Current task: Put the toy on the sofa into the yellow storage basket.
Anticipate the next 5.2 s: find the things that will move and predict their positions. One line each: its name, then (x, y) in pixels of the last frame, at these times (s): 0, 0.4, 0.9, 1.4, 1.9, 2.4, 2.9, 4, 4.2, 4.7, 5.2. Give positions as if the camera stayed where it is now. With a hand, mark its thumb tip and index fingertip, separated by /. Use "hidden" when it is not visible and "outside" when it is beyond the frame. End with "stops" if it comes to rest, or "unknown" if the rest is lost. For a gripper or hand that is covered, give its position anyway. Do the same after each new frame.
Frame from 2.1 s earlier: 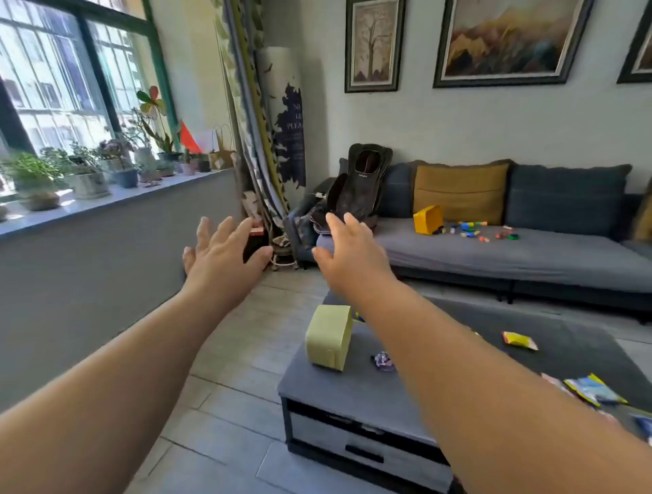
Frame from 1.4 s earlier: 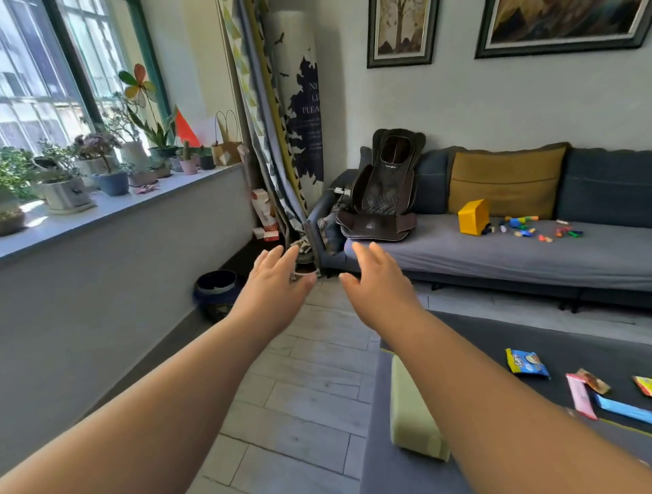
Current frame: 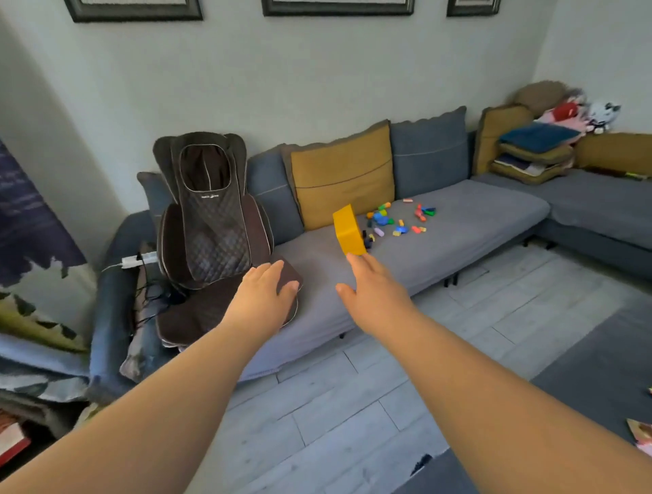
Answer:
yellow storage basket: (348, 230) (348, 230) (348, 230) (348, 230) (350, 230) (344, 233) (331, 240) (350, 227) (347, 226) (342, 229) (339, 236)
left hand: (292, 279)/(278, 258) (326, 214)/(319, 204) (363, 188)/(356, 186) (357, 198)/(349, 199) (356, 217)/(337, 216) (337, 220)/(328, 214) (323, 230)/(320, 227) (340, 224)/(338, 218) (338, 223)/(337, 217) (334, 225)/(332, 220) (330, 230)/(328, 226)
right hand: (337, 282)/(349, 250) (356, 218)/(367, 202) (380, 188)/(385, 180) (372, 199)/(373, 198) (368, 211)/(367, 209) (363, 225)/(360, 224) (364, 235)/(360, 233) (349, 237)/(346, 239) (352, 229)/(347, 231) (356, 207)/(354, 208) (372, 235)/(374, 235)

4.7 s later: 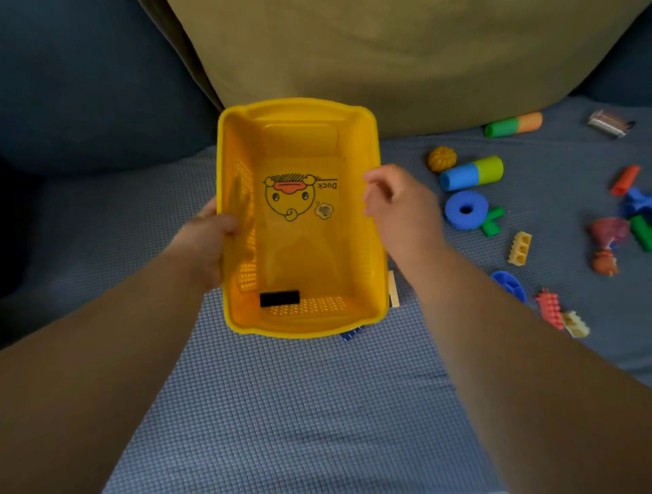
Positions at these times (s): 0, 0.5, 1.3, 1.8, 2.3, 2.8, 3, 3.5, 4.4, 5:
yellow storage basket: (302, 217) (283, 234) (326, 221) (270, 259) (276, 290) (359, 276) (350, 274) (339, 249) (387, 247) (405, 259)
tan and navy brick piece: (393, 289) (385, 270) (281, 287) (390, 310) stops
navy blue brick: (351, 333) (351, 333) (351, 333) (351, 333) (379, 296) (313, 331) (398, 297) stops
lavender toy bottle: (423, 262) (423, 262) (423, 262) (423, 262) (423, 262) (423, 262) (423, 262) (424, 264) (350, 265) (413, 280)
left hand: (247, 228)/(249, 196) (225, 243)/(230, 211) (267, 232)/(273, 198) (211, 267)/(214, 237) (214, 307)/(217, 272) (295, 283)/(304, 253) (290, 277)/(299, 249) (283, 247)/(291, 217) (328, 250)/(339, 215) (352, 254)/(365, 227)
right hand: (372, 180)/(362, 172) (392, 276)/(400, 273) (288, 280)/(294, 269) (370, 284)/(368, 272) (375, 297)/(385, 280) (315, 318)/(316, 302) (325, 290)/(324, 265) (430, 254)/(430, 248) (367, 269)/(346, 242) (530, 219)/(531, 205)

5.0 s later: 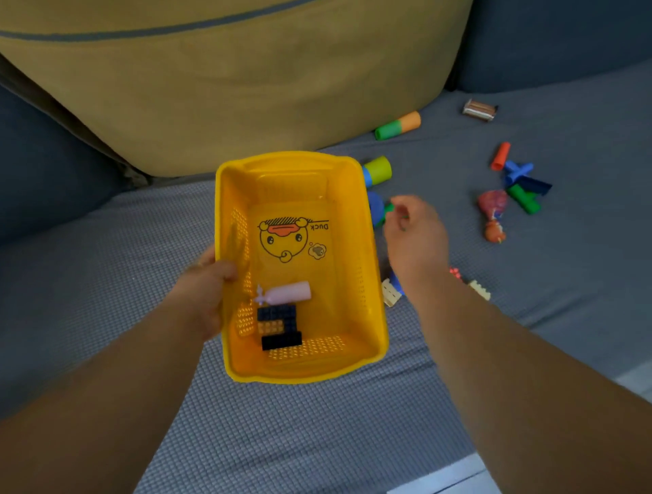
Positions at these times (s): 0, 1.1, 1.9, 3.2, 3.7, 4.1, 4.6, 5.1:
yellow storage basket: (300, 267) (314, 265) (283, 257) (304, 255) (332, 240) (331, 233) (294, 217) (268, 228)
blue spoked wheel: (396, 282) (289, 251) (262, 199) stops
light orange brick: (418, 234) (418, 234) (418, 234) hidden (418, 230) (439, 155) (329, 229) (316, 240)
left hand: (243, 274)/(248, 246) (255, 255)/(266, 244) (228, 253)/(231, 236) (242, 245)/(247, 232) (272, 231)/(278, 217) (271, 224)/(275, 211) (231, 214)/(240, 198) (208, 222)/(212, 207)
right hand: (394, 208)/(397, 196) (282, 272)/(296, 242) (378, 273)/(394, 256) (365, 196)/(366, 180) (407, 243)/(404, 234) (434, 168)/(430, 154) (310, 238)/(318, 233) (357, 183)/(370, 162)

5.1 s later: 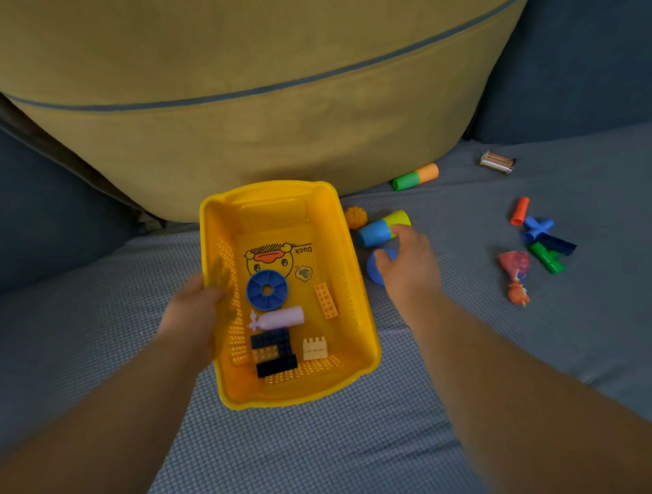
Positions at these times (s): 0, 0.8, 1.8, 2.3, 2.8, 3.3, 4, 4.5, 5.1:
yellow storage basket: (288, 294) (292, 289) (310, 296) (299, 280) (307, 274) (339, 285) (313, 289) (309, 293) (335, 303)
blue ring: (379, 266) (374, 268) (317, 258) (312, 244) stops
blue and yellow cylinder: (384, 228) (384, 228) (384, 228) (384, 228) (380, 198) (312, 218) (263, 241) stops
green cross connector: (408, 271) (408, 271) (408, 271) (408, 271) (408, 271) hidden hidden (397, 263) (326, 220)
left hand: (226, 288)/(232, 274) (231, 284)/(236, 267) (251, 290)/(262, 273) (242, 273)/(248, 256) (244, 270)/(251, 254) (279, 275)/(293, 259) (250, 285)/(258, 269) (247, 283)/(254, 267) (276, 291)/(286, 275)
right hand: (380, 248)/(394, 225) (368, 284)/(373, 246) (322, 272)/(317, 244) (385, 214)/(387, 188) (379, 212)/(393, 184) (300, 217)/(327, 207) (372, 170)/(374, 162) (395, 279)/(387, 253) (325, 233)/(314, 209)

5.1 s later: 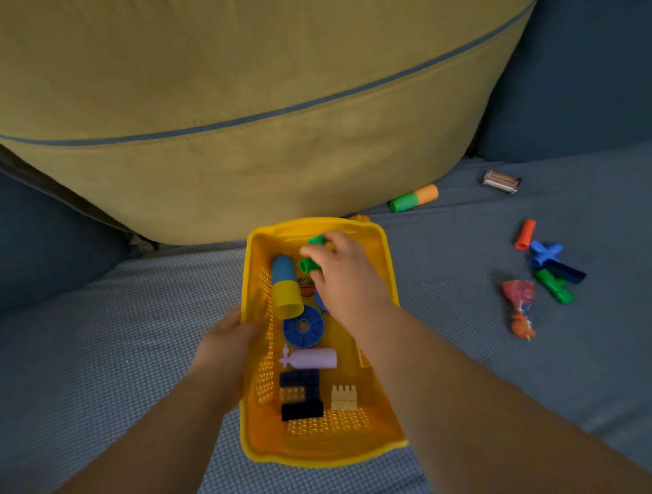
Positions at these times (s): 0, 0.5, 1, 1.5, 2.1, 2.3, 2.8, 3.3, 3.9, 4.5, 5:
yellow storage basket: (322, 341) (290, 328) (281, 315) (288, 310) (298, 327) (299, 324) (290, 325) (326, 329) (390, 346) (399, 407) (415, 404)
green cross connector: (312, 255) (274, 269) stops
orange toy pumpkin: (360, 218) (356, 217) (353, 216) (347, 183) (487, 324) (583, 420) stops
dark teal brick: hidden hidden (373, 297) (373, 297) (369, 300) (368, 301) (364, 304) (377, 269) (591, 492) stops
coral red studded block: (473, 371) (473, 371) (473, 371) (473, 371) (473, 371) (473, 371) (473, 371) hidden hidden (499, 394) (555, 354)
left hand: (260, 328)/(271, 310) (225, 323)/(234, 307) (217, 309)/(226, 295) (226, 305)/(235, 289) (234, 319)/(245, 304) (234, 317)/(243, 301) (225, 317)/(233, 302) (266, 315)/(272, 299) (330, 335)/(336, 317) (337, 407)/(341, 386) (349, 410)/(358, 393)
right hand: (313, 266)/(301, 240) (319, 207)/(316, 196) (347, 238)/(344, 218) (350, 193)/(355, 165) (313, 261)/(304, 237) (326, 220)/(326, 198) (355, 304)/(361, 278) (363, 263)/(368, 226) (415, 308)/(416, 275) (483, 382)/(486, 365) (503, 333)/(512, 305)

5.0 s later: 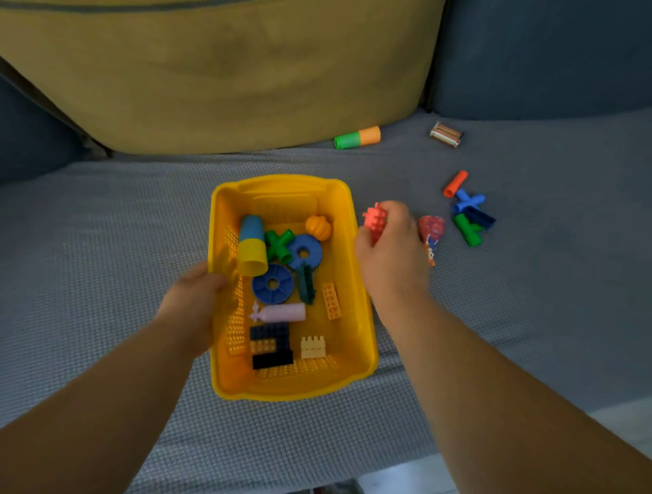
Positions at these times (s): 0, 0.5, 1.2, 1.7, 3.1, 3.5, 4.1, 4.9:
yellow storage basket: (291, 287) (303, 281) (296, 280) (315, 277) (365, 233) (361, 226) (392, 229) (410, 226)
coral red studded block: (375, 220) (328, 330) (385, 264) stops
small cream toothed block: (394, 312) (394, 312) (396, 280) hidden (397, 214) hidden hidden hidden
small doll in pink dress: (431, 236) (431, 236) (431, 236) (431, 236) (384, 165) (377, 208) (407, 221) hidden
green T-shaped connector: (468, 229) (468, 229) (468, 229) (468, 229) (468, 229) (468, 229) (461, 222) (394, 172)
left hand: (229, 281)/(239, 267) (246, 271)/(255, 258) (236, 266)/(245, 253) (260, 254)/(269, 241) (313, 215)/(320, 207) (308, 209)/(313, 199) (343, 206)/(351, 199) (361, 202)/(372, 194)
right hand: (366, 225)/(382, 205) (350, 298)/(328, 305) (397, 276)/(403, 270) (343, 245)/(347, 242) (390, 155)/(389, 132) (388, 161)/(388, 138) (468, 235)/(473, 214) (417, 182)/(393, 155)

